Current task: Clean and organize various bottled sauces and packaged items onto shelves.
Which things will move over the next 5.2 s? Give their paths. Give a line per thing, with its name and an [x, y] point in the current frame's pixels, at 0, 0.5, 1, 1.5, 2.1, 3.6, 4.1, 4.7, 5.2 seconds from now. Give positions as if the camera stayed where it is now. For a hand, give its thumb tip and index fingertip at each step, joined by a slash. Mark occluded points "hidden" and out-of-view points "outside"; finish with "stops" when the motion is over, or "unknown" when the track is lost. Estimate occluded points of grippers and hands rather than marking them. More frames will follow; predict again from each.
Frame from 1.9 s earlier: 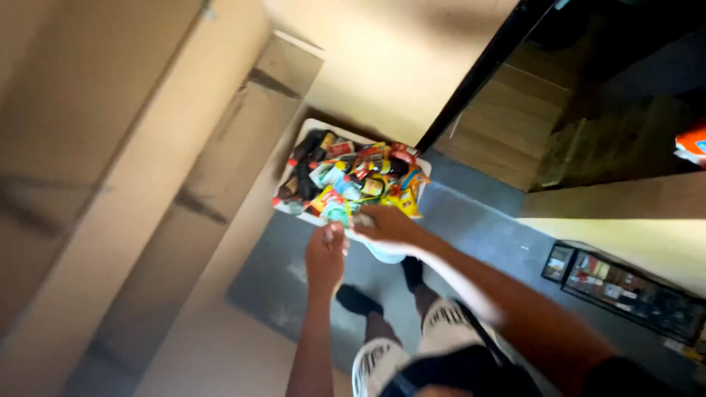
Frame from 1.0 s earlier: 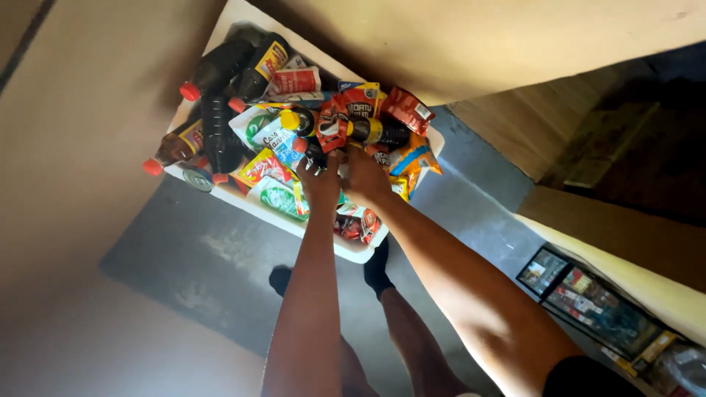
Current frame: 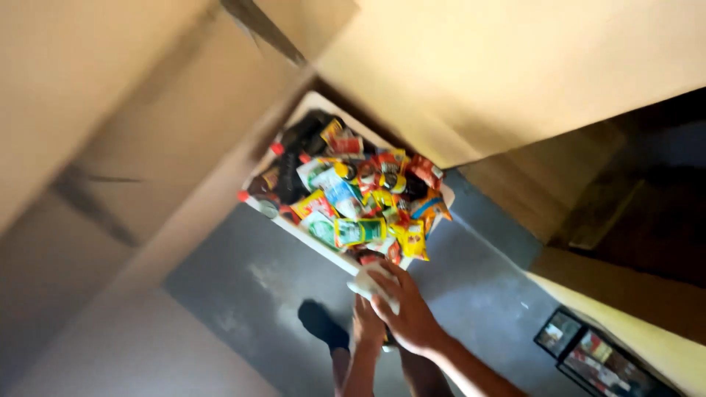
pale blue wiping cloth: [373, 285] [353, 288] [350, 315] [363, 377] outside outside [302, 384] [363, 379] [371, 370]
dark sauce bottle with red cap and yellow label: [385, 325] outside outside outside [283, 340] outside outside outside outside
left hand: [376, 294]/[367, 281] [320, 340]/[373, 350] [346, 391]/[375, 373] outside [230, 315]/[278, 276] outside/[319, 370] outside/[334, 358] outside/[343, 379] outside
right hand: [383, 284]/[383, 261] [370, 286]/[356, 285] [356, 320]/[353, 302] outside/[337, 354] outside outside/[366, 371] outside/[328, 359] outside/[341, 347] [355, 365]/[360, 292]

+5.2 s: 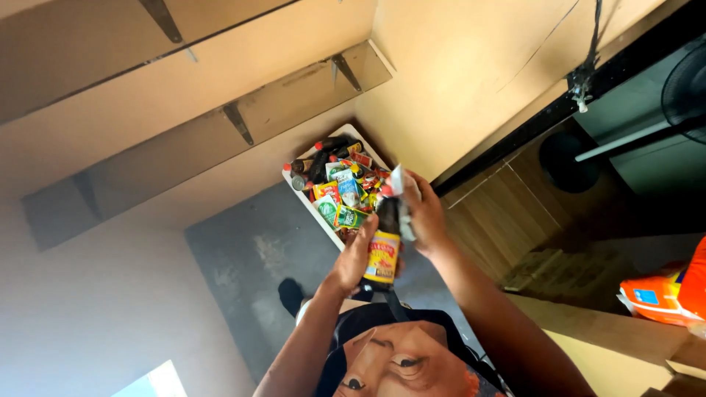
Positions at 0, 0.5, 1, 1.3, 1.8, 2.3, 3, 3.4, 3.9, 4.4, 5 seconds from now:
pale blue wiping cloth: [404, 201] [400, 185] [377, 246] [388, 251] [393, 245] [411, 214] [410, 201] [412, 250] [416, 253] [419, 226] [405, 242]
dark sauce bottle with red cap and yellow label: [384, 245] [392, 242] [343, 202] [355, 199] [368, 195] [387, 217] [385, 252] [380, 255] [380, 257] [384, 250] [396, 222]
left hand: [363, 220]/[393, 239] [389, 217]/[398, 221] [322, 196]/[338, 190] [384, 199]/[352, 179] [385, 204]/[355, 185] [392, 211]/[377, 195] [397, 236]/[386, 230] [380, 216]/[398, 259] [387, 222]/[401, 260] [393, 219]/[399, 249] [404, 217]/[393, 200]
right hand: [405, 182]/[406, 169] [401, 176]/[398, 177] [382, 233]/[381, 216] [400, 211]/[382, 206] [395, 204]/[376, 205] [423, 187]/[405, 183] [417, 192]/[408, 201] [419, 206]/[399, 207] [428, 211]/[405, 213] [422, 206]/[421, 203] [416, 216]/[396, 213]

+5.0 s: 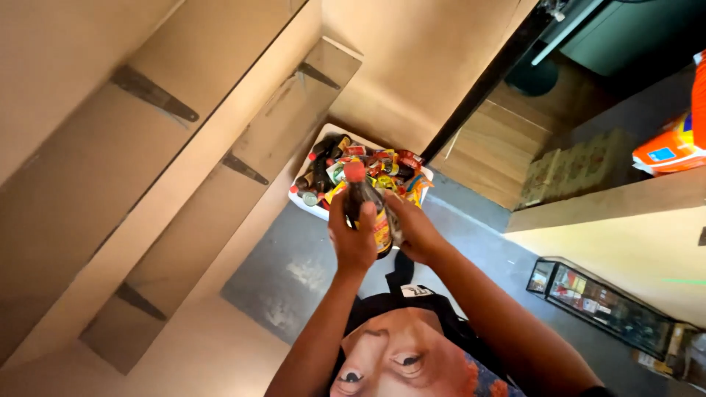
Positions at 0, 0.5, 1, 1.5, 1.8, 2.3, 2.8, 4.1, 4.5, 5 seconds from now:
pale blue wiping cloth: [395, 221] [387, 241] [306, 201] hidden hidden hidden hidden hidden outside [416, 238]
dark sauce bottle with red cap and yellow label: [370, 212] [366, 198] [198, 245] hidden hidden hidden hidden hidden hidden hidden
left hand: [372, 205]/[357, 191] [385, 202]/[359, 182] [240, 222]/[210, 181] unknown
right hand: [391, 192]/[373, 198] [380, 209]/[371, 197] [288, 207]/[272, 170] unknown

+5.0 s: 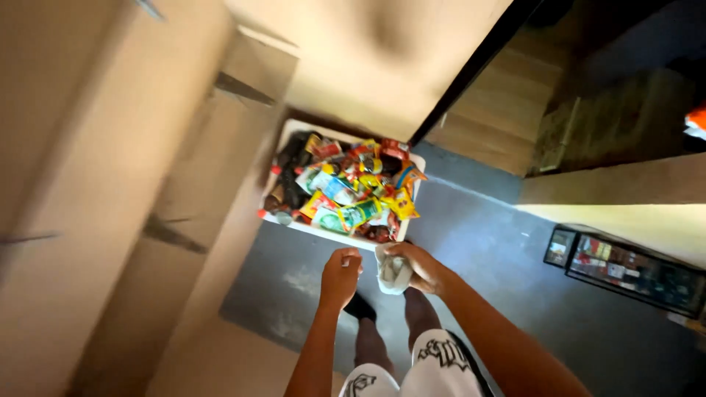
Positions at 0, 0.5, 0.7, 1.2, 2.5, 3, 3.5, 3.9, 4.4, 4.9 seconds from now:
pale blue wiping cloth: [393, 270] [383, 173] [378, 162] [379, 164] [394, 248] [395, 263] [353, 228] [367, 227] [372, 208] [378, 218]
ribbed brown sauce bottle with yellow cap: [381, 165] [381, 165] [373, 165] [369, 170] [367, 227] [355, 210] [376, 242] [378, 262] [387, 256] [389, 266]
left hand: [357, 253]/[357, 251] [371, 176]/[368, 183] [369, 158]/[367, 167] [363, 167]/[353, 166] [367, 215]/[341, 202] [374, 223]/[335, 211] [350, 245]/[356, 223] [349, 264]/[390, 277] [400, 279]/[382, 255] [363, 262]/[393, 265]
right hand: [389, 248]/[379, 249] [381, 178]/[383, 160] [379, 167]/[374, 147] [377, 170]/[376, 155] [390, 228]/[373, 236] [381, 232]/[375, 241] [365, 238]/[362, 204] [362, 232]/[344, 224] [368, 209]/[379, 221] [376, 221]/[367, 225]

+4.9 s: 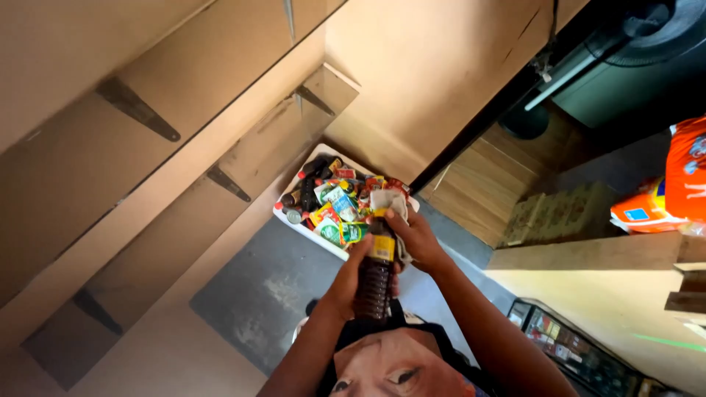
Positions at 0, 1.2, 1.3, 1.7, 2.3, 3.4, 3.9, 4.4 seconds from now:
pale blue wiping cloth: [392, 212] [375, 274] [377, 280] [373, 281] [355, 214] [397, 250] [394, 248] [427, 212]
ribbed brown sauce bottle with yellow cap: [376, 268] [361, 219] [366, 224] [346, 217] [355, 222] [371, 217] [366, 207] [357, 214]
left hand: [369, 240]/[392, 255] [379, 224]/[341, 194] [390, 232]/[354, 197] [368, 220]/[329, 194] [355, 218]/[352, 203] [375, 213]/[350, 189] [386, 218]/[351, 198] [368, 222]/[351, 207]
right hand: [390, 212]/[379, 216] [373, 230]/[350, 231] [377, 230]/[354, 229] [374, 232]/[346, 236] [366, 242]/[363, 219] [375, 259]/[375, 234] [372, 254]/[369, 250] [464, 195]/[423, 191]

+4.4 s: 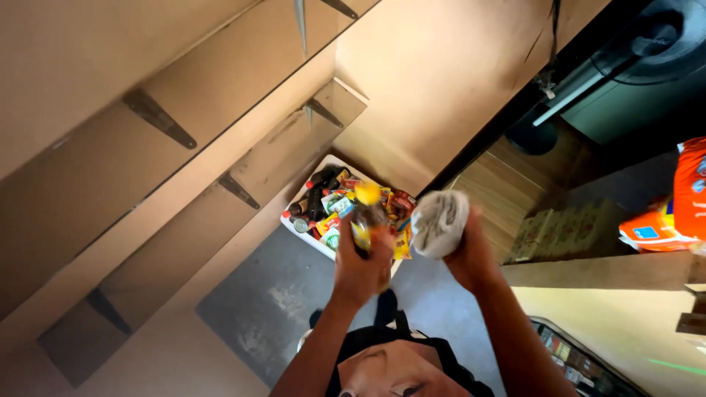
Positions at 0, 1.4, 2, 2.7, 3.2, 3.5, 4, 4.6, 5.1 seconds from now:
pale blue wiping cloth: [439, 223] [402, 298] [399, 264] [400, 218] [390, 273] [386, 282] [397, 242] [396, 262] [396, 252]
ribbed brown sauce bottle with yellow cap: [370, 223] [391, 250] [359, 236] [378, 272] [363, 231] [357, 225] [382, 249] [376, 239] [380, 224]
left hand: [380, 231]/[363, 216] [418, 260]/[393, 229] [358, 217]/[345, 210] [369, 230]/[405, 254] [350, 210]/[347, 205] [334, 212]/[328, 201] [371, 225]/[369, 219] [367, 224]/[367, 214] [365, 217]/[357, 201]
right hand: [478, 207]/[435, 202] [395, 263]/[375, 257] [400, 244]/[394, 253] [398, 208]/[386, 205] [390, 232]/[374, 235] [392, 239]/[372, 244] [396, 206]/[383, 207] [395, 232]/[375, 224] [374, 250]/[378, 226]

